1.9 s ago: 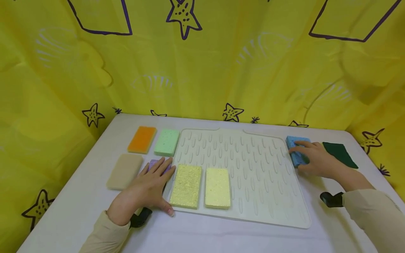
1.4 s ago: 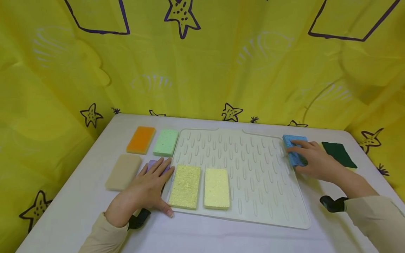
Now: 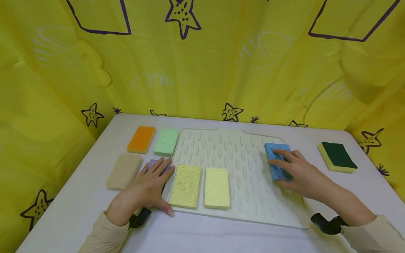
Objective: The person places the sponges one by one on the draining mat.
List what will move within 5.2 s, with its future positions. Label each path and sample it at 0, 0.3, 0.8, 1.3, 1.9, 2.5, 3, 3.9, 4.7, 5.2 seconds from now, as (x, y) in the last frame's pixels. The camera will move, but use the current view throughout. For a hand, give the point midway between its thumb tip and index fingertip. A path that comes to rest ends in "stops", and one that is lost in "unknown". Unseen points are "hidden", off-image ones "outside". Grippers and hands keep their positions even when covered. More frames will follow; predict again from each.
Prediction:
blue sponge: (280, 161) (278, 165) (269, 170) (262, 175) (254, 182) (249, 188) stops
right hand: (276, 172) (273, 176) (264, 183) (258, 187) (250, 193) (244, 200) (240, 201) (262, 179) (298, 164) (317, 157)

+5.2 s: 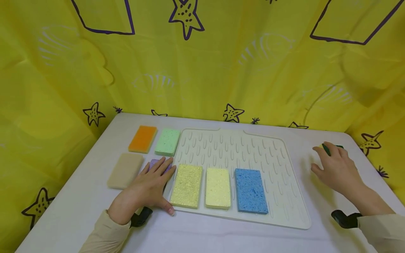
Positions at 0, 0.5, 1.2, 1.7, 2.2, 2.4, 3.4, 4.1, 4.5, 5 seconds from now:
dark green and yellow scouring sponge: (337, 158) (337, 158) (337, 158) (336, 158) (335, 158) (335, 158) (333, 156) (323, 161) (317, 165) (308, 169)
right hand: (318, 158) (328, 156) (327, 149) unknown

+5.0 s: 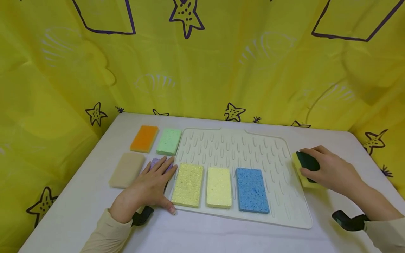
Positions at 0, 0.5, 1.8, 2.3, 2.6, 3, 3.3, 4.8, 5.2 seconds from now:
dark green and yellow scouring sponge: (309, 169) (295, 180) (286, 190) stops
purple sponge: (158, 174) (158, 174) (158, 174) (158, 174) (158, 174) (158, 174) (158, 174) (159, 174) (163, 165)
right hand: (304, 161) (289, 172) (278, 182) (278, 180) (288, 170) (296, 167) (292, 166) stops

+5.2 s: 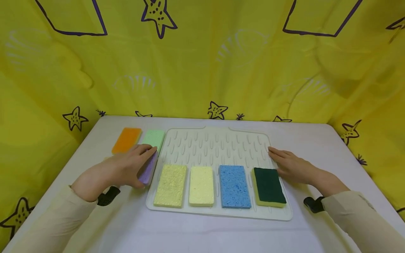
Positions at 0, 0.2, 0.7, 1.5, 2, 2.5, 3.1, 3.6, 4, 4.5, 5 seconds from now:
purple sponge: (144, 167) (149, 161) (161, 157) (180, 150) (189, 151) (200, 148) (215, 146) (228, 147) (242, 146) (253, 147) (259, 148)
left hand: (154, 167) (158, 162) (172, 156) (191, 160) (199, 158) (209, 155) (225, 150) (239, 150) (251, 149) (261, 151) (267, 153)

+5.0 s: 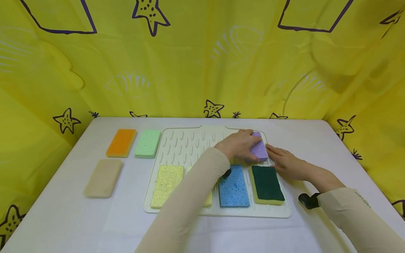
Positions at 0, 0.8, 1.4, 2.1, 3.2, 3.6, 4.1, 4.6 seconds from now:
left hand: (264, 151) (266, 152) (262, 147) (244, 143) unknown

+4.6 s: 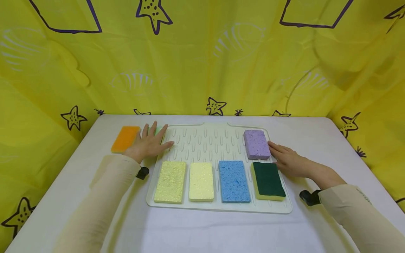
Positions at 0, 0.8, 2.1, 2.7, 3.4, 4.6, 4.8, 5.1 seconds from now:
mint green sponge: (151, 140) (151, 140) (153, 140) (166, 138) (179, 137) (200, 136) (202, 136) (206, 138)
left hand: (172, 133) (167, 133) (165, 132) (178, 129) (193, 134) (211, 140) (214, 140) (219, 142)

